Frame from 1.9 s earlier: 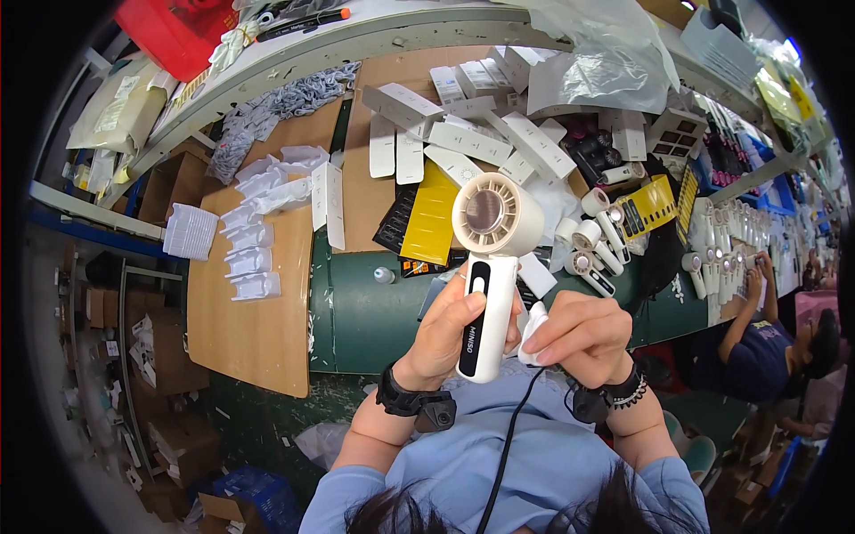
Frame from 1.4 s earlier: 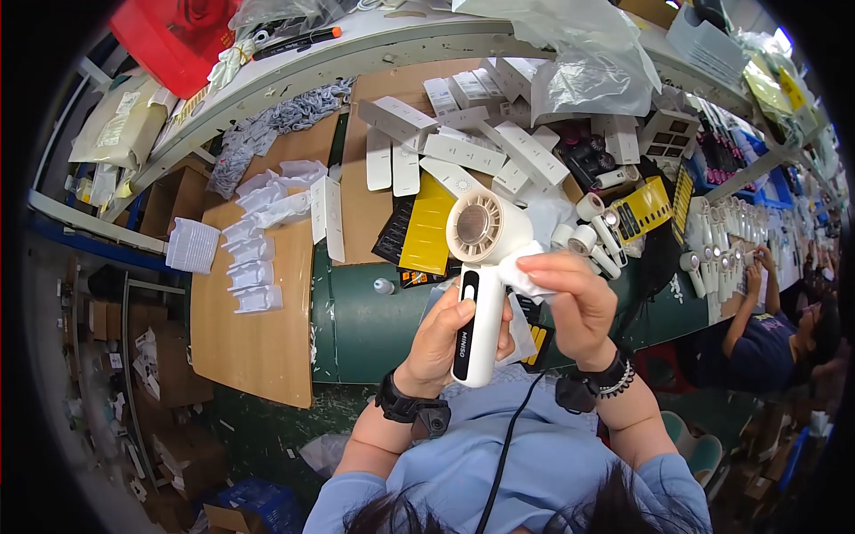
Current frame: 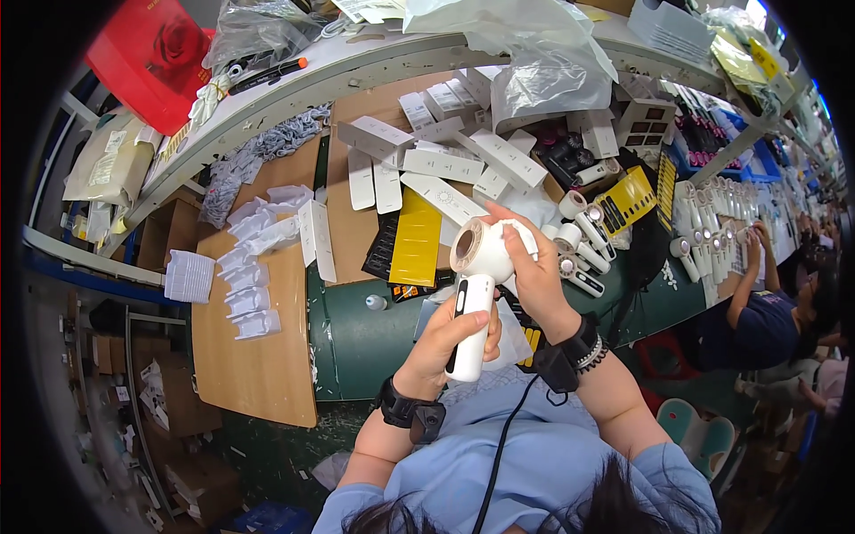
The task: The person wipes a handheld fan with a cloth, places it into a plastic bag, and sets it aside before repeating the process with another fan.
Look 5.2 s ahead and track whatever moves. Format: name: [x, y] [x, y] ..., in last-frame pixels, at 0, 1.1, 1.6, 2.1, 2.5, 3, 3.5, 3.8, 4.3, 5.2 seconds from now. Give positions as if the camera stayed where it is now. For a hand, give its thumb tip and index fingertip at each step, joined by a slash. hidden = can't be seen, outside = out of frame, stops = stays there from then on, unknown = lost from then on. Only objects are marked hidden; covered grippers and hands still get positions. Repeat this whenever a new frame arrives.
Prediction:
white handheld fan: [478, 291] [490, 311] [510, 309] [502, 315] [495, 337] [476, 336] [479, 338] [489, 336] [485, 335] [472, 337]
white rectangular sponge pad: hidden [516, 280] [559, 256] [554, 287] [523, 286] [547, 312] [527, 297] [532, 295] [539, 303] [569, 256]
crumpled white cloth: [518, 240] hidden [581, 230] [584, 251] [550, 243] [566, 273] [547, 256] [551, 257] [559, 257] [593, 247]
left hand: [485, 311]/[498, 297] [492, 329]/[504, 319] [513, 323]/[521, 307] [503, 322]/[514, 309] [498, 336]/[508, 323] [481, 345]/[491, 332] [495, 354]/[499, 326] [502, 352]/[506, 314] [492, 355]/[496, 309] [478, 368]/[486, 310]
right hand: [496, 243]/[485, 209] [519, 292]/[528, 274] [574, 276]/[560, 246] [566, 298]/[540, 289] [536, 298]/[502, 289] [553, 320]/[522, 311] [542, 309]/[509, 300] [553, 312]/[519, 307] [556, 323]/[525, 316] [576, 284]/[556, 251]

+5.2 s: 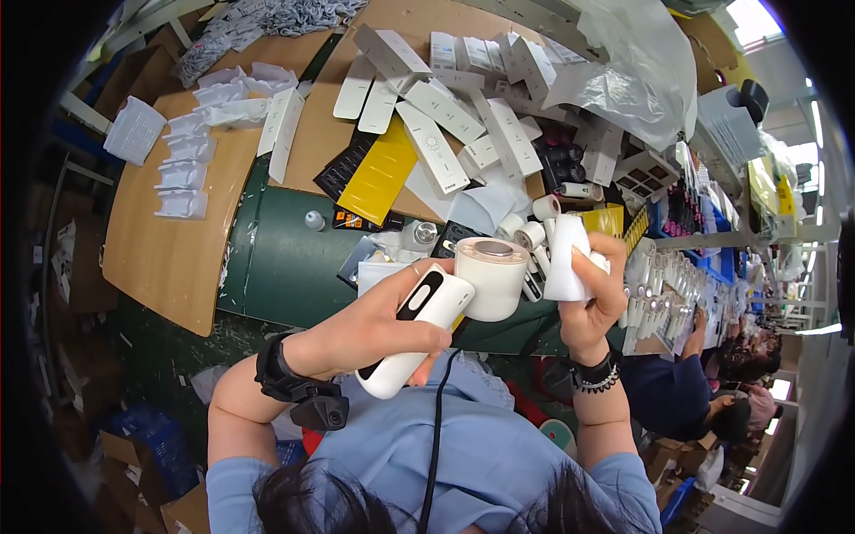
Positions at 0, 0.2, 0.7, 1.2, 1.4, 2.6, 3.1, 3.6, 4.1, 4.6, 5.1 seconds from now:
white handheld fan: [445, 304] [442, 298] [449, 284] [453, 271] [460, 266] [461, 269] [465, 272] [454, 279] [446, 294] [447, 299] [456, 283]
white rectangular sponge pad: [566, 260] [560, 280] [513, 293] [500, 294] [497, 286] [499, 271] [528, 274] [537, 294] [534, 306] [531, 310] [502, 292]
crumpled white cloth: [598, 264] [581, 310] [545, 302] [535, 295] [536, 285] [542, 240] hidden hidden hidden hidden [549, 245]
left hand: [449, 345]/[463, 279] [445, 336]/[458, 264] [461, 324]/[460, 248] [460, 309]/[464, 238] [469, 310]/[460, 235] [467, 304]/[466, 239] [459, 301]/[489, 276] [452, 306]/[493, 293] [459, 309]/[489, 300] [463, 322]/[491, 289] [477, 320]/[476, 246]
right hand: [561, 290]/[564, 252] [549, 311]/[560, 269] [503, 307]/[537, 271] [499, 273]/[533, 216] [495, 258]/[512, 207] [520, 238]/[507, 203] [553, 209]/[512, 193] [568, 234]/[512, 212] [565, 247]/[507, 217] [562, 259]/[515, 216] [492, 258]/[513, 197]

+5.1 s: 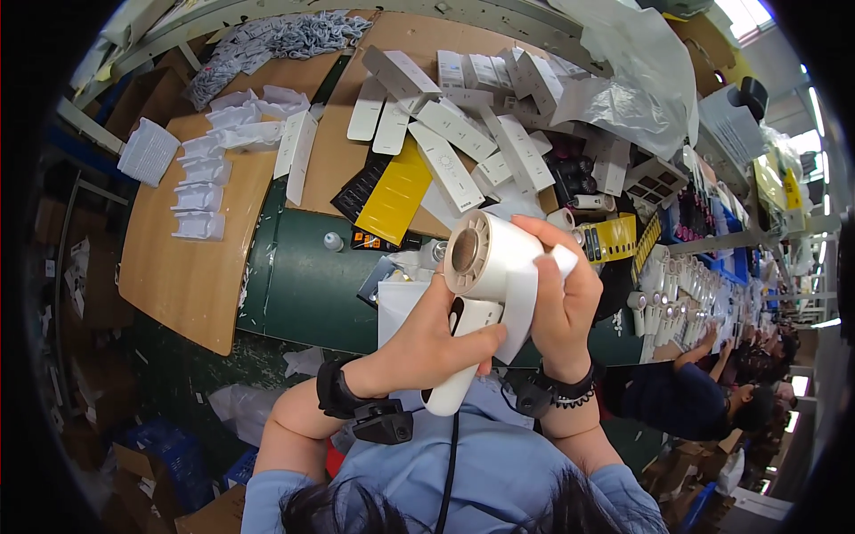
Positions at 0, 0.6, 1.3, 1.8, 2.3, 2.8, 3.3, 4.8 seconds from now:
white handheld fan: [477, 300] [468, 299] [451, 302] [458, 310] [478, 299] [480, 294] [483, 302] [474, 282]
white rectangular sponge pad: [521, 307] [515, 322] [508, 301] [526, 302] [529, 305] [520, 304] [512, 326] [510, 288]
crumpled white cloth: [564, 260] hidden hidden [533, 247] [545, 252] [560, 258] [548, 295] [546, 249]
left hand: [498, 335]/[494, 264] [487, 323]/[486, 259] [470, 324]/[466, 263] [476, 328]/[481, 293] [496, 320]/[506, 284] [499, 334]/[492, 251] [502, 335]/[500, 253] [496, 318]/[492, 260]
right hand: [511, 275]/[528, 216] [494, 273]/[501, 217] [475, 282]/[476, 235] [503, 260]/[489, 234] [537, 291]/[557, 216] [519, 262]/[536, 207] [522, 295]/[542, 235] [514, 259]/[518, 209]

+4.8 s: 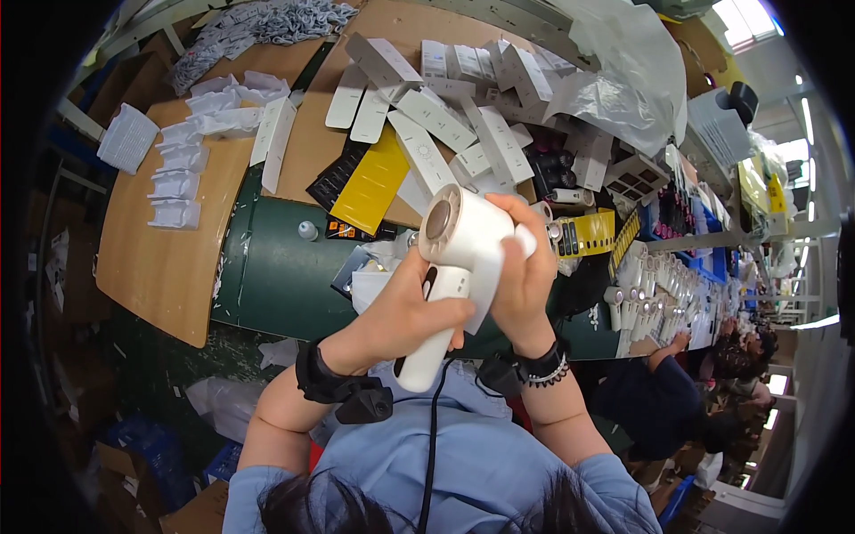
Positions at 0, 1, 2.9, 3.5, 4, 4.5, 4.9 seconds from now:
white handheld fan: [450, 274] [424, 269] [431, 280] [426, 275] [447, 283] [453, 304] [458, 317]
white rectangular sponge pad: [488, 280] [534, 292] [540, 315] [495, 325] [489, 334] [502, 332] [533, 312]
left hand: [472, 311]/[470, 252] [435, 297]/[468, 264] [421, 268]/[447, 243] [407, 268]/[420, 238] [410, 277]/[428, 242] [411, 325]/[444, 269] [435, 357]/[448, 294]
right hand: [493, 251]/[498, 201] [582, 230]/[503, 195] [532, 272]/[488, 230] [490, 283]/[452, 242] [481, 319]/[464, 246] [496, 331]/[470, 258] [523, 291]/[470, 266]

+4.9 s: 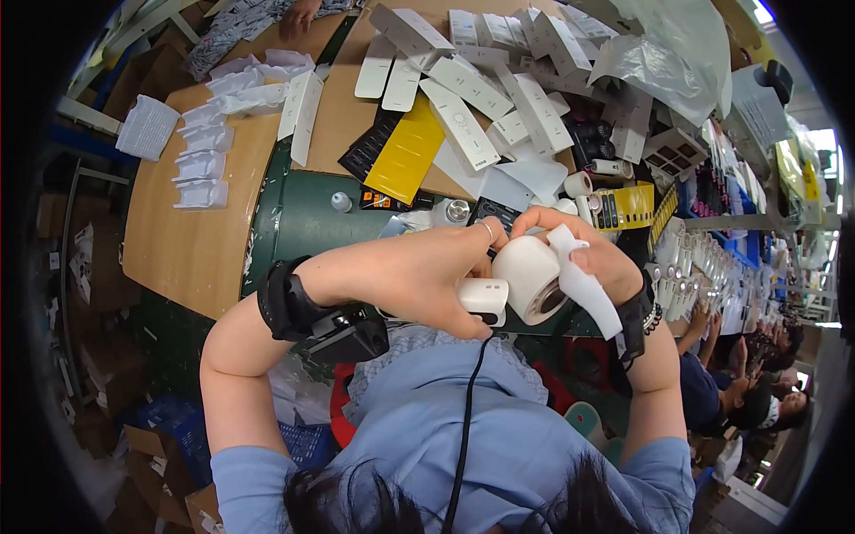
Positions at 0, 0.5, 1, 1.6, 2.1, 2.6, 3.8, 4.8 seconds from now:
white handheld fan: [505, 287] [487, 278] [484, 269] [491, 268] [504, 257] [486, 230] [525, 226] [551, 231]
white rectangular sponge pad: [584, 283] [555, 268] [531, 257] [578, 271] [583, 279] [503, 292] [556, 269] [648, 234]
left hand: [480, 330]/[493, 263] [497, 315]/[500, 251] [504, 297]/[491, 246] [508, 296]/[499, 248] [500, 254]/[522, 246] [462, 208]/[496, 213] [525, 252]/[510, 191] [526, 298]/[557, 268]
right hand: [576, 260]/[516, 233] [525, 256]/[516, 219] [518, 268]/[516, 214] [569, 265]/[601, 209] [589, 246]/[611, 206] [503, 262]/[531, 235] [565, 222]/[535, 188] [671, 166]/[565, 123]

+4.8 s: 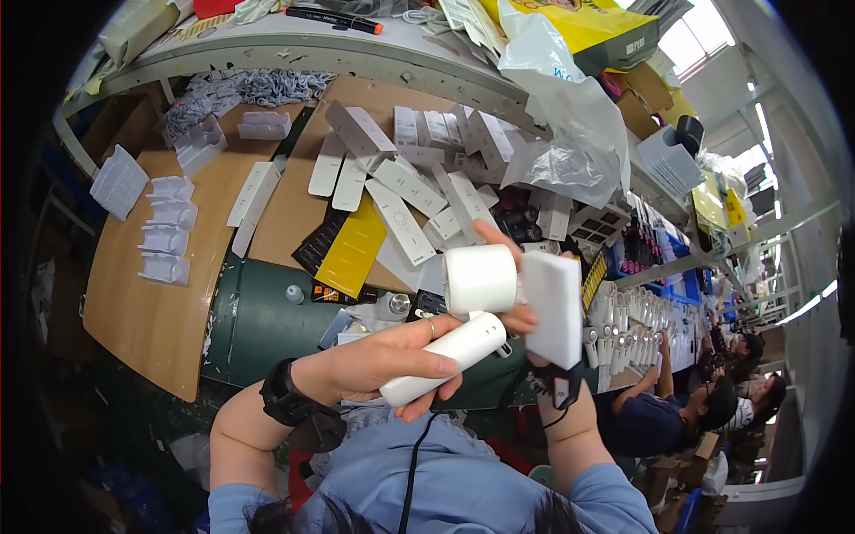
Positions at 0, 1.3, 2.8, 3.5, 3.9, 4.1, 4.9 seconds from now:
white handheld fan: [472, 318] [458, 357] [436, 304] [427, 269] [408, 284] [416, 291] [383, 266]
white rectangular sponge pad: [553, 307] [521, 343] [493, 355] [439, 358] [472, 355] [470, 350] [432, 391]
crumpled white cloth: hidden hidden [530, 334] [513, 333] [503, 333] [501, 324] hidden
left hand: [455, 367]/[481, 345] [444, 392]/[454, 379] [420, 319]/[436, 304] [416, 282]/[420, 266] [429, 308]/[420, 277] [419, 308]/[424, 286] [373, 262]/[382, 254]
right hand: [567, 251]/[482, 229] [487, 346]/[470, 307] [498, 332]/[517, 303] [426, 345]/[448, 320] [470, 335]/[489, 311] [468, 323]/[485, 301] [418, 358]/[440, 321]

